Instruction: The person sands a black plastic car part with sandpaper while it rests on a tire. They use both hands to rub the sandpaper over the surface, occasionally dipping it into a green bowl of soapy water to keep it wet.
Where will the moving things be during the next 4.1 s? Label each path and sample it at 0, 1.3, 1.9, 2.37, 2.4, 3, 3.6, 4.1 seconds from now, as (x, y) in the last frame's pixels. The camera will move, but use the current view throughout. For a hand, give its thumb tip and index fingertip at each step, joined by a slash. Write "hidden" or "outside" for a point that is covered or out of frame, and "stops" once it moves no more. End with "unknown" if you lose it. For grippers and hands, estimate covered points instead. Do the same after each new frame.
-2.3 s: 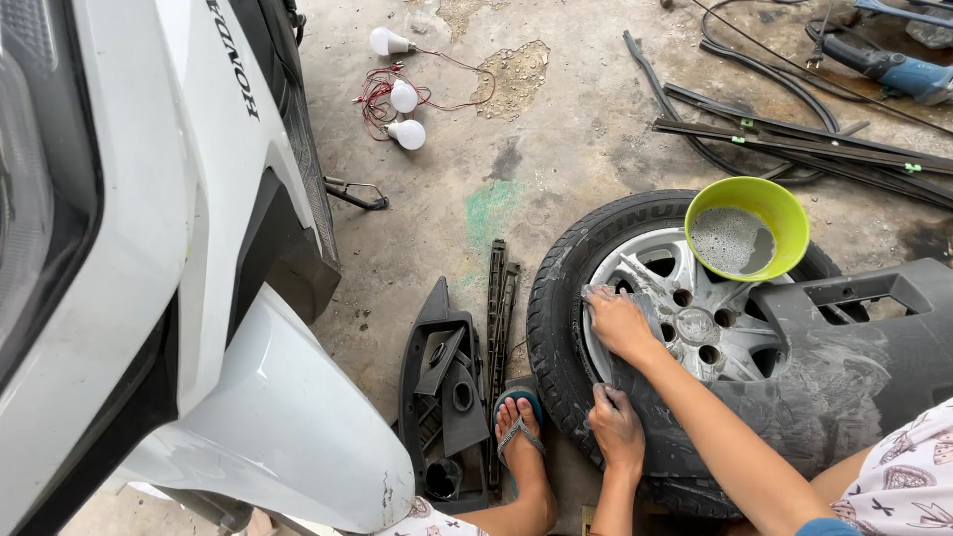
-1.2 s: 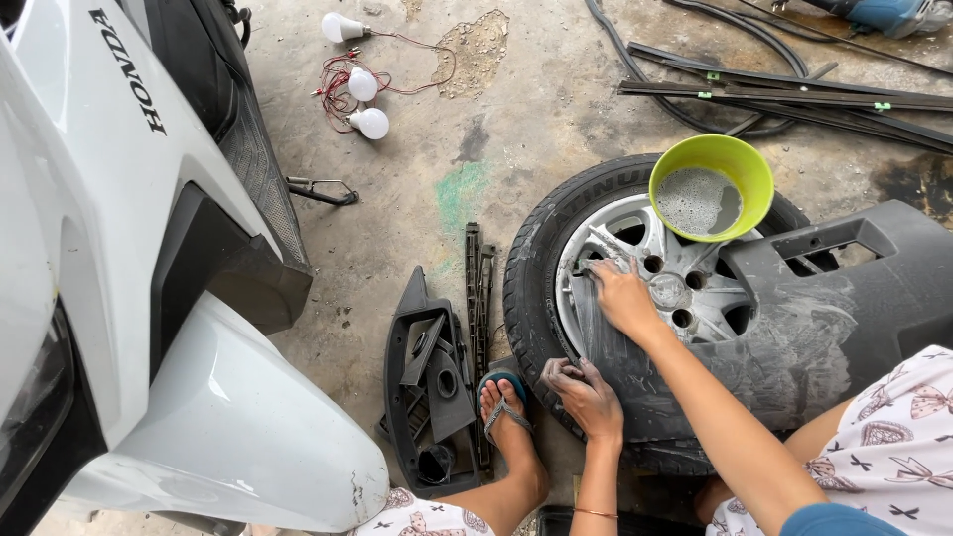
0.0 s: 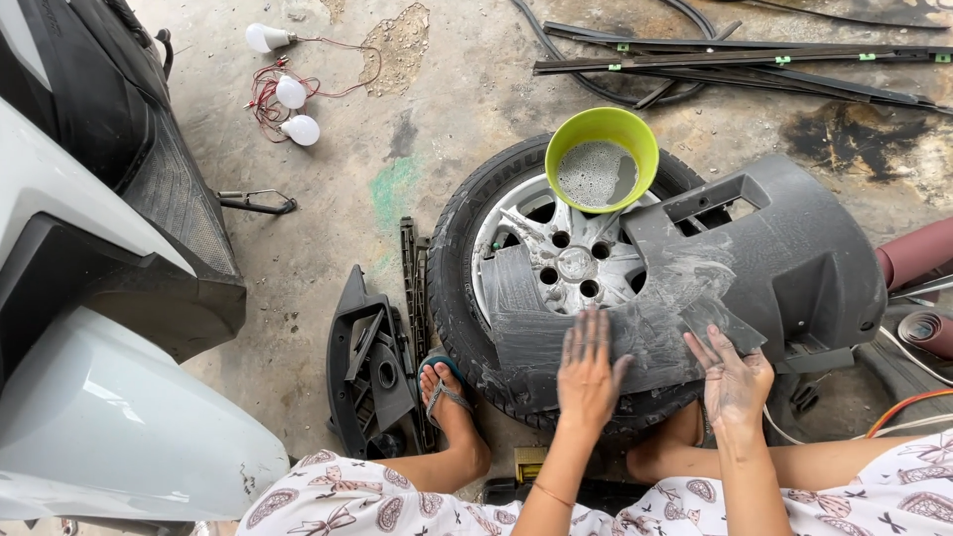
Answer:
small dark gray sandpaper piece: (721, 328) (535, 344) (600, 312) (642, 308) (649, 308) (501, 321) (488, 346) (492, 324)
left hand: (633, 355)/(604, 313) (507, 359)/(508, 353) (565, 357)/(548, 327) (565, 349)/(544, 315) (567, 354)/(549, 319) (518, 377)/(512, 367) stops
right hand: (711, 332)/(724, 326) (528, 365)/(523, 342) (616, 319)/(608, 307) (652, 306)/(653, 298) (656, 305)/(659, 297) (511, 333)/(489, 314) (508, 362)/(478, 342) (496, 331)/(487, 329)

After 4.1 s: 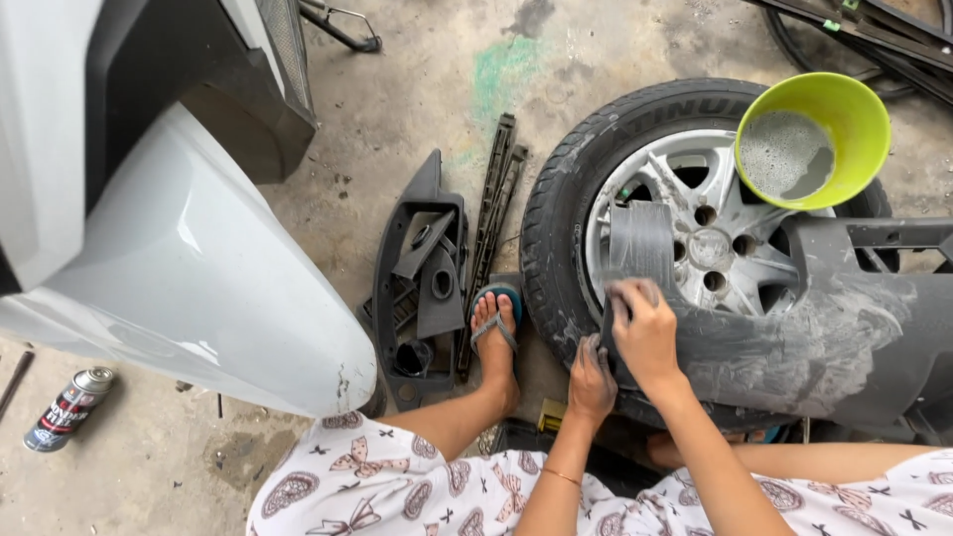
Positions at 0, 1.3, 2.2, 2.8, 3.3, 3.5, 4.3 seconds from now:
small dark gray sandpaper piece: (616, 289) (597, 297) (596, 298) (597, 335) (602, 294) (592, 331) (593, 295)
right hand: (618, 298)/(609, 291) (612, 314)/(601, 298) (612, 317)/(602, 299) (613, 353)/(603, 337) (618, 313)/(606, 292) (605, 347)/(599, 331) (610, 313)/(600, 294)

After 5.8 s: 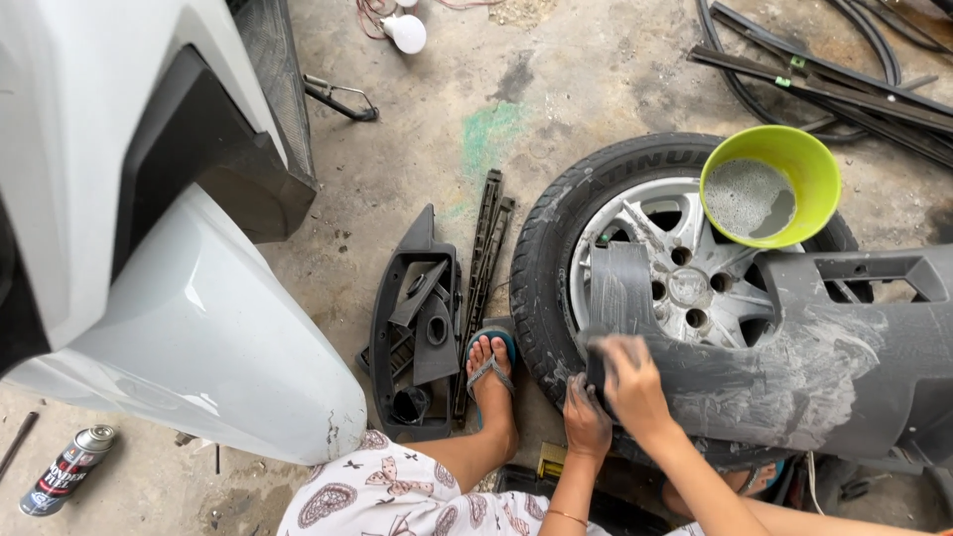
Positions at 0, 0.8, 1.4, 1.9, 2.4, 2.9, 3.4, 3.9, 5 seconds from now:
small dark gray sandpaper piece: (594, 341) (588, 335) (585, 332) (638, 335) (644, 361) (669, 359) (662, 334) (724, 359) (761, 193)
left hand: (591, 388)/(583, 373) (589, 383)/(583, 370) (593, 385)/(582, 371) (604, 383)/(609, 351) (615, 292)/(614, 267) (590, 301)/(593, 316) (596, 297)/(592, 307) (643, 308)/(631, 277) (636, 302)/(625, 270)
right hand: (610, 360)/(595, 342) (609, 355)/(592, 333) (608, 351)/(590, 332) (643, 355)/(634, 331) (651, 387)/(636, 364) (664, 369)/(647, 345) (654, 351)/(646, 323) (703, 376)/(698, 357) (766, 184)/(770, 194)

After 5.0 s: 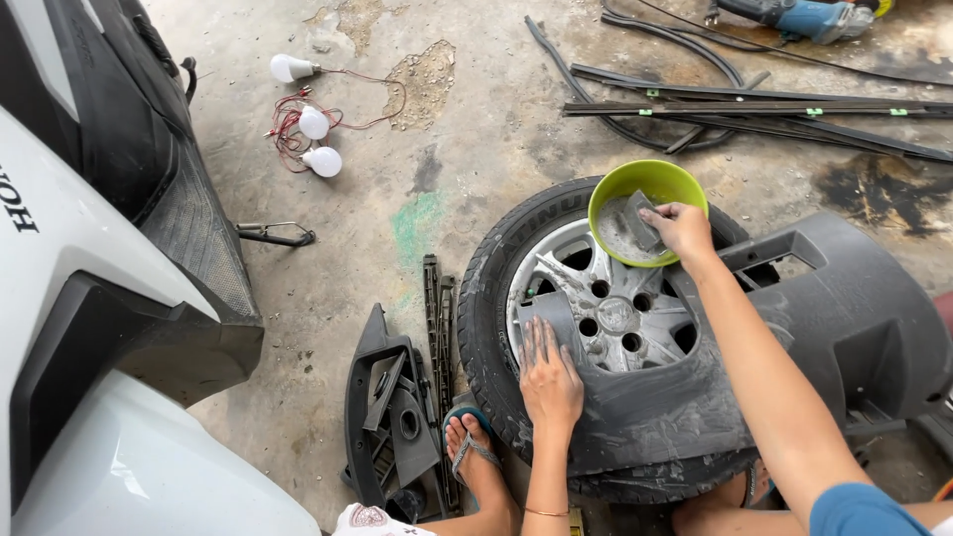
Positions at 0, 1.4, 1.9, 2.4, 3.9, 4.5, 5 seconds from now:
small dark gray sandpaper piece: (640, 219) (697, 369) (732, 367) (675, 362) (695, 344) (611, 361) (625, 373)
left hand: (563, 347)/(545, 320) (563, 340)/(549, 317) (524, 344)/(517, 328) (532, 338)/(520, 350) stops
right hand: (639, 212)/(649, 217) (669, 380)/(667, 374) (721, 378)/(711, 370) (655, 370)/(649, 364) (696, 350)/(695, 347) (597, 377)/(592, 369) (612, 385)/(603, 375)

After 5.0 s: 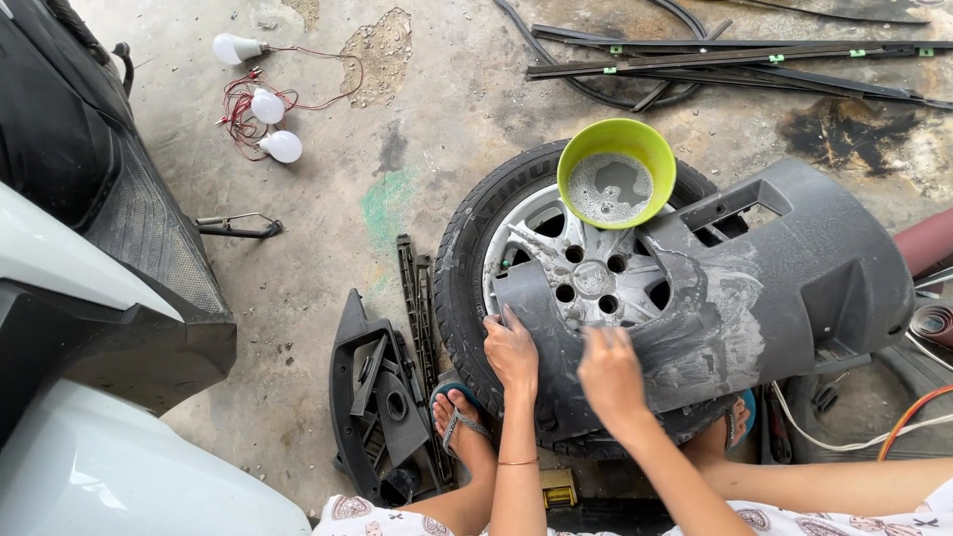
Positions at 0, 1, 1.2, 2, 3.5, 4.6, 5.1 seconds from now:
small dark gray sandpaper piece: (603, 332) (566, 299) (601, 332) (579, 314) (565, 293) (562, 277) (683, 272)
right hand: (591, 345)/(583, 335) (557, 309)/(552, 305) (602, 357)/(587, 341) (570, 340)/(566, 320) (555, 322)/(560, 312) (556, 297)/(556, 299) (684, 288)/(677, 288)

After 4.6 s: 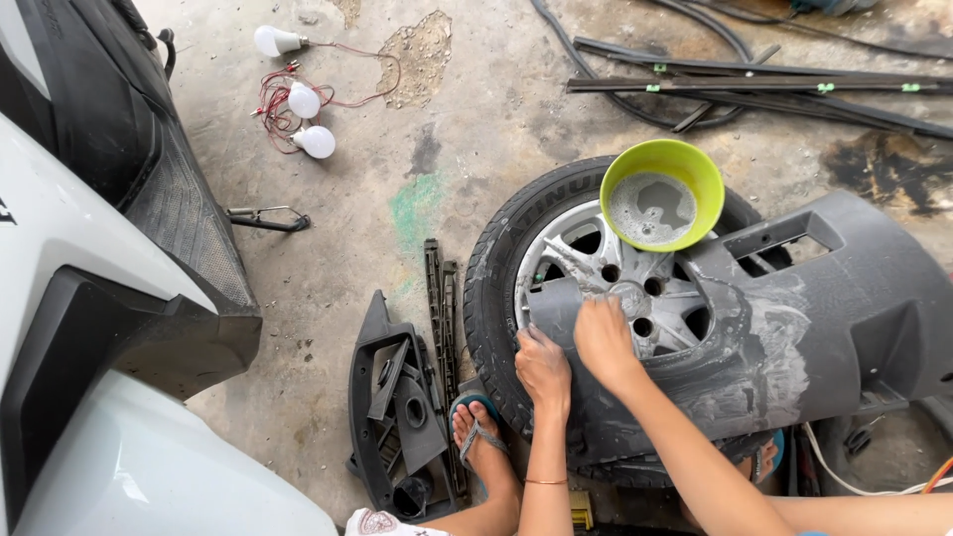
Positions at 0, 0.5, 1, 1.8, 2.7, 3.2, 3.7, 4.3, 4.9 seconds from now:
small dark gray sandpaper piece: (596, 298) (727, 305) (671, 341) (646, 364) (642, 361) (625, 394) (646, 390) (702, 364) (638, 393)
left hand: (532, 329)/(538, 341) (534, 328)/(524, 325) (543, 351)/(622, 310) (623, 342)/(617, 335) (611, 345)/(614, 332) (588, 360)/(585, 331) (574, 352)/(570, 327) (550, 350)/(535, 328) (539, 348)/(543, 348)
right hand: (588, 318)/(588, 320) (729, 321)/(719, 320) (738, 335)/(688, 330) (662, 349)/(668, 341) (662, 359)/(650, 343) (623, 424)/(611, 390) (650, 411)/(630, 384) (687, 390)/(682, 349) (641, 420)/(625, 387)

